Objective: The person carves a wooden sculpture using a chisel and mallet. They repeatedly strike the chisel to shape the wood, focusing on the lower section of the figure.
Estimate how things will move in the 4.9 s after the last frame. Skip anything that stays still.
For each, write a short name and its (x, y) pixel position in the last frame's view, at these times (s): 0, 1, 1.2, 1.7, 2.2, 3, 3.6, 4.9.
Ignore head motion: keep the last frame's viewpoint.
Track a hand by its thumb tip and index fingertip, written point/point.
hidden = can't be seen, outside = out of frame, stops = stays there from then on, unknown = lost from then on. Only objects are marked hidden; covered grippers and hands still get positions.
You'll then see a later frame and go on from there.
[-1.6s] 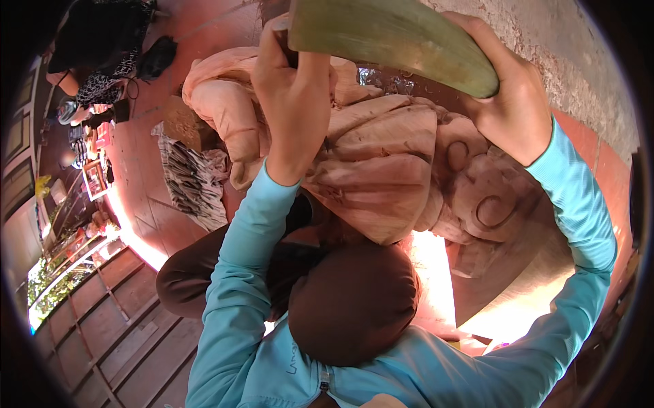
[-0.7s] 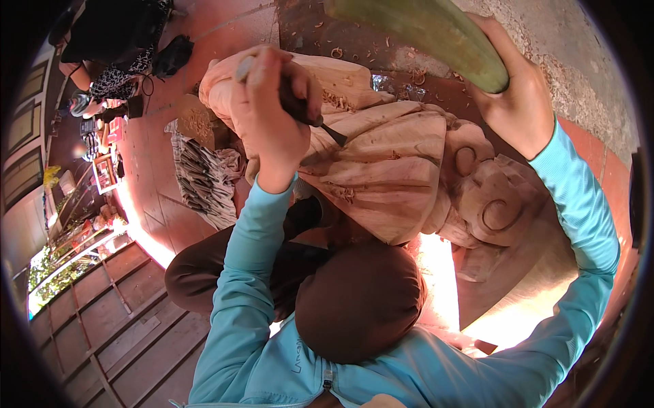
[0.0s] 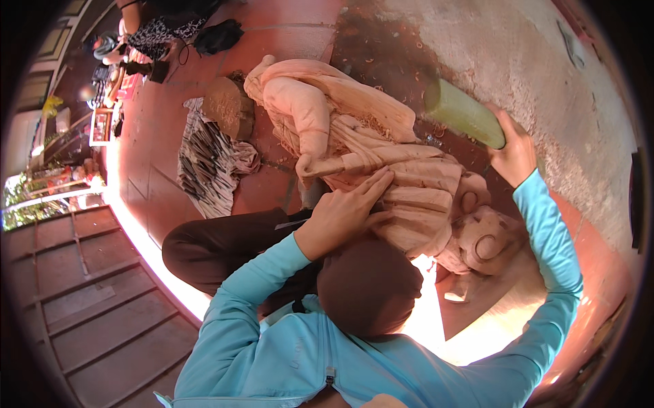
green mallet: (482, 124) (582, 211) hidden hidden (552, 107) (509, 135) (534, 135) (573, 129)
wood-handled chisel: (332, 212) hidden hidden outside (346, 183) (458, 153) (434, 136) (424, 127)
left hand: (388, 218)/(387, 172) (323, 206)/(320, 193) outside outside (371, 213)/(370, 177) (492, 177)/(495, 142) (478, 147)/(467, 109) (456, 120)/(438, 86)
right hand: (493, 139)/(487, 103) (581, 231)/(595, 208) unknown

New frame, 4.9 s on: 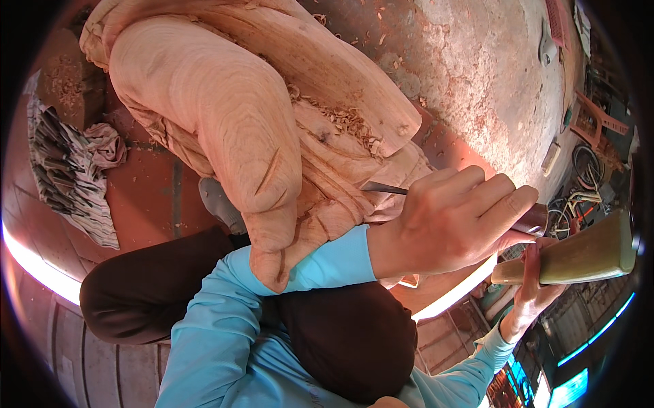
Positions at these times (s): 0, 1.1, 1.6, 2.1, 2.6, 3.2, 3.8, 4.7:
green mallet: (568, 261) (564, 237) (561, 232) (577, 235) (565, 237) (564, 237) (560, 222) (570, 218)
wood-handled chisel: (465, 206) (464, 190) (462, 192) (461, 189) (463, 192) (469, 184) (468, 189) (468, 214)
left hand: (513, 239)/(524, 194) (516, 215)/(524, 168) (510, 219)/(525, 175) (512, 214)/(523, 170) (517, 213)/(528, 169) (526, 204)/(534, 169) (520, 214)/(527, 171) (514, 238)/(530, 213)
right hand: (533, 246)/(549, 226) (539, 235)/(561, 215) (537, 234)/(566, 211) (537, 227)/(553, 213) (529, 234)/(545, 221) (526, 237)/(554, 215) (532, 222)/(549, 215) (537, 221)/(556, 210)

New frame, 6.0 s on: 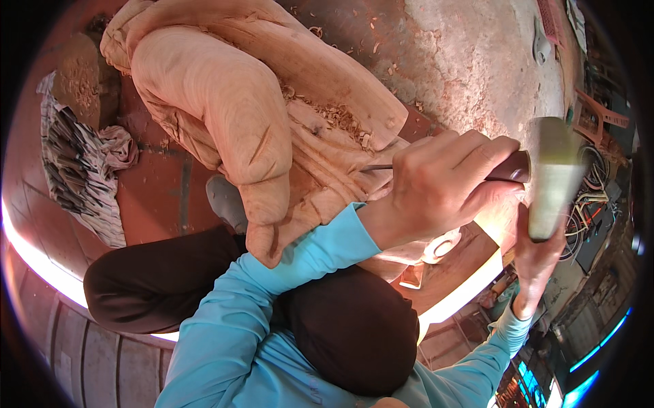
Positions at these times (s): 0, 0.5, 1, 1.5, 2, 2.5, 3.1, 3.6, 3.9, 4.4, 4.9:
green mallet: (549, 199) (580, 208) (573, 206) (584, 206) (586, 205) (583, 208) (549, 187) (568, 195) (566, 198) (577, 202) (540, 178)
wood-handled chisel: (454, 167) (450, 154) (454, 170) (452, 148) (450, 151) (452, 166) (448, 164) (475, 185) (458, 158) (459, 148) (457, 147)
left hand: (505, 188)/(508, 146) (505, 165)/(504, 124) (508, 193)/(513, 148) (503, 154)/(501, 112) (502, 161)/(499, 119) (505, 186)/(511, 143) (505, 179)/(503, 129) (524, 204)/(526, 147) (514, 175)/(513, 141) (508, 157)/(507, 121) (501, 157)/(501, 124)
right hand: (527, 203)/(545, 191) (540, 204)/(561, 181) (536, 205)/(546, 204) (545, 202)/(569, 175) (546, 202)/(562, 183) (545, 209)/(564, 187) (532, 198)/(553, 173) (530, 204)/(548, 192) (528, 205)/(542, 198) (541, 203)/(561, 175) (538, 190)/(550, 177)

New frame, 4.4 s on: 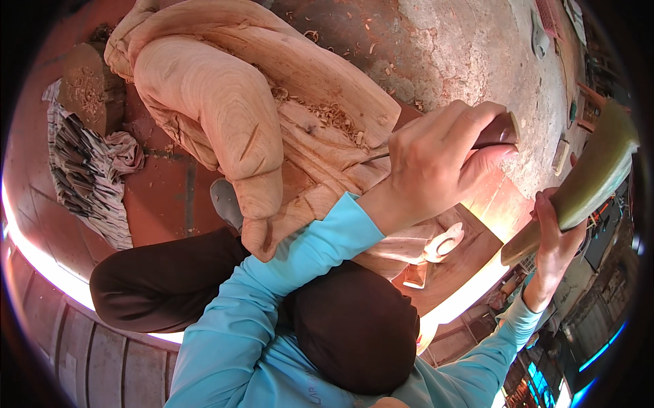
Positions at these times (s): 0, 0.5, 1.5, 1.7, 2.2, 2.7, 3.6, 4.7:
green mallet: (579, 192) (540, 170) (570, 174) (565, 167) (550, 162) (558, 167) (553, 147) (562, 152)
wood-handled chisel: (450, 141) (449, 139) (455, 144) (454, 134) (452, 147) (456, 142) (452, 127) (457, 133)
left hand: (501, 147)/(497, 109) (494, 148)/(492, 113) (501, 152)/(499, 117) (495, 134)/(491, 101) (502, 146)/(496, 111) (507, 153)/(502, 117) (500, 130)/(492, 98) (507, 143)/(500, 111)
right hand: (542, 195)/(561, 165) (539, 182)/(550, 169) (536, 189)/(545, 184) (536, 179)/(547, 173) (529, 181)/(546, 156) (531, 186)/(546, 172) (536, 164)/(549, 146) (534, 171)/(544, 160)

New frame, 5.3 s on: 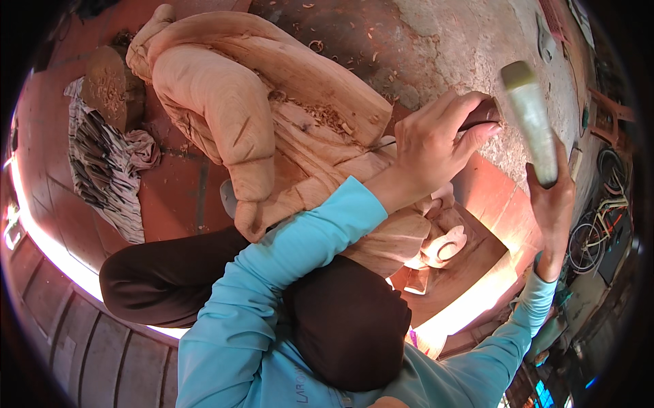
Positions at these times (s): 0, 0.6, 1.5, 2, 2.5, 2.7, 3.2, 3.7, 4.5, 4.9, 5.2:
green mallet: (536, 138) (540, 139) (572, 156) (585, 163) (585, 158) (579, 152) (520, 145) (468, 107) (476, 110) (522, 93) (513, 97)
wood-handled chisel: (443, 125) (440, 123) (432, 148) (420, 143) (419, 140) (418, 142) (340, 132) (371, 112) (359, 117) (346, 125) (346, 125)
left hand: (492, 128)/(484, 101) (490, 125)/(479, 98) (490, 159)/(487, 116) (481, 145)/(474, 98) (471, 139)/(462, 91) (464, 145)/(455, 95) (439, 176)/(437, 128) (414, 94)/(392, 81) (400, 79)/(388, 107) (388, 91)/(373, 111) (386, 97)/(372, 114)
right hand: (535, 164)/(549, 132) (537, 164)/(553, 130) (535, 175)/(545, 169) (543, 173)/(554, 162) (541, 170)/(558, 136) (538, 174)/(556, 139) (519, 165)/(537, 123) (469, 137)/(485, 94) (476, 141)/(496, 97) (503, 129)/(536, 70) (491, 143)/(522, 83)

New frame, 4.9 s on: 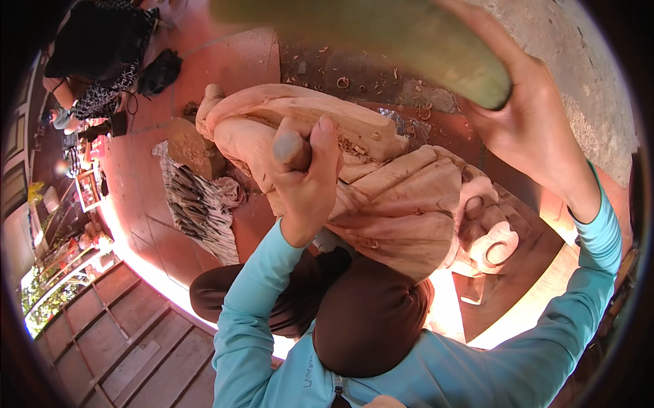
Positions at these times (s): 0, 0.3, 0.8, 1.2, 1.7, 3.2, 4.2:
green mallet: (439, 53) (435, 63) (423, 85) (442, 68) (421, 78) (423, 102) (427, 81)
wood-handled chisel: (298, 155) (302, 155) (282, 138) (294, 131) (295, 136) (250, 134) (314, 133)
left hand: (323, 121)/(318, 139) (328, 125)/(320, 141) (304, 100)/(306, 123) (320, 96)/(321, 121) (323, 108)/(323, 127) (264, 98)/(271, 103) (343, 120)/(333, 110)
right hand: (454, 99)/(426, 21) (450, 119)/(419, 46) (461, 122)/(441, 59) (464, 106)/(445, 41) (450, 121)/(434, 44) (463, 129)/(439, 67) (451, 116)/(435, 47)

